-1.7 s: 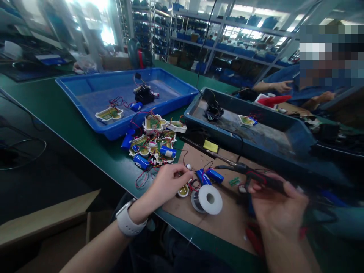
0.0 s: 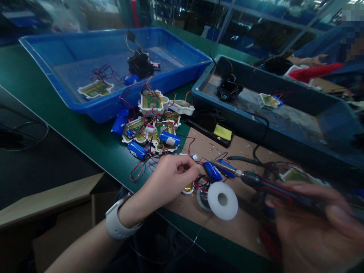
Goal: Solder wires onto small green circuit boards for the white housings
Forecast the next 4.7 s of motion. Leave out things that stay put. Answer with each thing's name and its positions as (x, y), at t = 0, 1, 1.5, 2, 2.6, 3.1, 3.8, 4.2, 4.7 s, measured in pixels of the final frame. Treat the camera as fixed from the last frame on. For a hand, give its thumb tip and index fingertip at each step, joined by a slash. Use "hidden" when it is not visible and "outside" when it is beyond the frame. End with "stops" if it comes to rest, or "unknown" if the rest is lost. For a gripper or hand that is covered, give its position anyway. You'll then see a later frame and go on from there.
black and red soldering iron: (279, 191) (277, 191) (296, 187) (304, 191) (282, 198) (279, 198) (287, 195) (291, 169) (268, 153)
white housing with circuit board and wires: (186, 180) (186, 181) (186, 174) (186, 174) (186, 173) (185, 173) (185, 173) (185, 171) (185, 169)
left hand: (200, 168)/(195, 180) (199, 168)/(195, 180) (191, 177)/(199, 179) (201, 174)/(201, 182) (202, 172)/(199, 183) (201, 172)/(197, 184) (202, 171)/(197, 182) (201, 171)/(196, 182) (196, 181)/(197, 176)
right hand: (338, 214)/(298, 192) (324, 207)/(299, 190) outside/(320, 191) outside/(323, 191) (339, 211)/(303, 197) (325, 214)/(295, 196) (355, 214)/(313, 201) (327, 184)/(313, 173) (281, 147)/(270, 150)

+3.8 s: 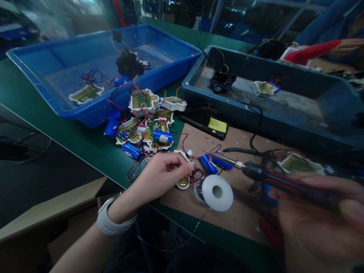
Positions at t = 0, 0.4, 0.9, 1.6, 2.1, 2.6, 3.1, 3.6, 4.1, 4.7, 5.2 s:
black and red soldering iron: (280, 182) (284, 156) (260, 142) (287, 99) (237, 103) stops
strip of small green circuit boards: (247, 165) (247, 165) (247, 165) (247, 165) (247, 165) (243, 165) (244, 168) (269, 189) (255, 185) (248, 184) hidden
small green circuit board: hidden hidden hidden hidden hidden hidden hidden hidden hidden (259, 208) (235, 196)
left hand: (194, 166)/(191, 177) (194, 166)/(191, 177) (189, 176)/(191, 171) (142, 195)/(148, 184) (144, 213)/(147, 196) (205, 230)/(222, 224) (243, 203)/(260, 191) (254, 191)/(264, 180) (240, 185)/(248, 184) (274, 212)/(259, 208) (246, 199)/(225, 199)
right hand: (345, 196)/(305, 186) (321, 168)/(307, 158) (274, 135)/(265, 139) (321, 69)/(311, 89) (233, 126)/(230, 125) (235, 161)/(235, 156) (246, 171)/(238, 163) (273, 188)/(252, 181) (262, 197)/(246, 184) (256, 184)/(242, 184) (248, 213)/(243, 196)

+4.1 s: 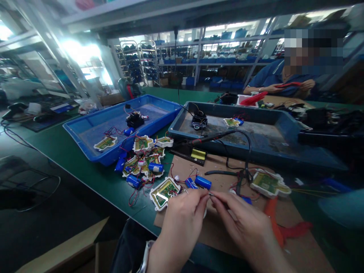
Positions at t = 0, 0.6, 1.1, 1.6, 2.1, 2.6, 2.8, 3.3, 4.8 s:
black and red soldering iron: (205, 139) (205, 139) (205, 139) (205, 139) (205, 139) (205, 139) (207, 138) (246, 161) (248, 209)
strip of small green circuit boards: (211, 193) (215, 197) hidden hidden hidden (219, 192) stops
small green circuit board: hidden (206, 205) (195, 200) (192, 201) stops
thin red wire: hidden hidden hidden hidden hidden (180, 195) (182, 198) (183, 202) (184, 203)
left hand: (204, 196)/(211, 195) (207, 203)/(208, 206) (195, 198)/(193, 206) (173, 213)/(177, 207) (168, 197)/(168, 190) (178, 198)/(180, 195) (180, 200)/(184, 199) (180, 202)/(184, 203) (182, 202)/(184, 205)
right hand: (217, 202)/(208, 194) (218, 196)/(213, 198) (198, 208)/(194, 197) (193, 204)/(190, 200) (193, 201)/(189, 194) (210, 147)/(215, 142) (203, 134)/(206, 134) (267, 151)/(257, 158) (271, 200)/(264, 205)

